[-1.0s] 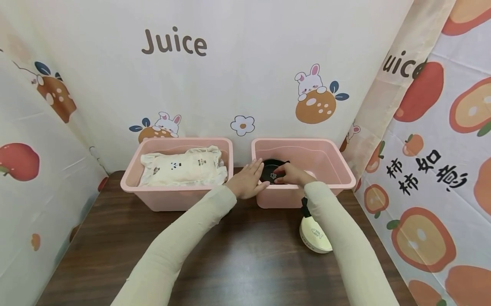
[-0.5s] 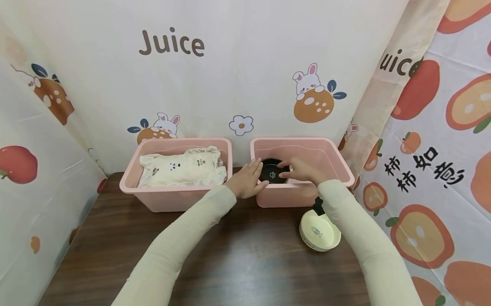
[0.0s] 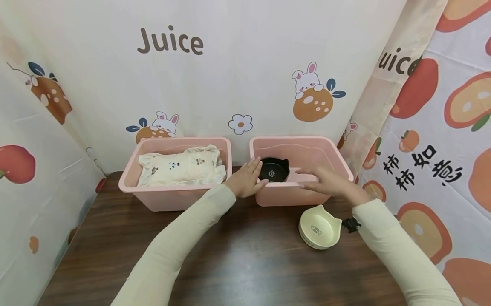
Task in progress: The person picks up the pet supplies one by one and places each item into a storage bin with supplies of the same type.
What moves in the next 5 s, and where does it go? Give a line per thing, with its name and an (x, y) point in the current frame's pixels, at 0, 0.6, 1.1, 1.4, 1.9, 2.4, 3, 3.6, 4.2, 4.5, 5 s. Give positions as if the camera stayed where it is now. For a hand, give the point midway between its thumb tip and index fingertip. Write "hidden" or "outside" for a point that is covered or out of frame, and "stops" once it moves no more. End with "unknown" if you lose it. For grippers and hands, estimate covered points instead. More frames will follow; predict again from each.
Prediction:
cream cat-ear pet bowl: (319, 229) (319, 229) (319, 229) (319, 229) (321, 226) (320, 226) (319, 228) (316, 229) (307, 230) (307, 227) (314, 209)
right hand: (298, 181) (315, 222) (308, 238) (304, 239) (303, 236) (304, 234) (305, 239) (306, 243) (300, 248) (301, 249) (308, 232)

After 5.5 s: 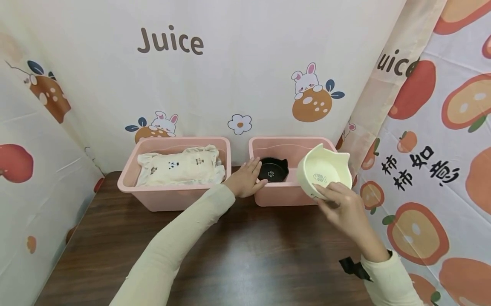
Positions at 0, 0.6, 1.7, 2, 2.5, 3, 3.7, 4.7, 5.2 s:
cream cat-ear pet bowl: (325, 174) (324, 147) (307, 161) (306, 165) (301, 169) stops
right hand: (317, 196) (316, 162) (305, 170) (303, 172) (301, 175) (303, 176) (304, 180) (299, 180) unknown

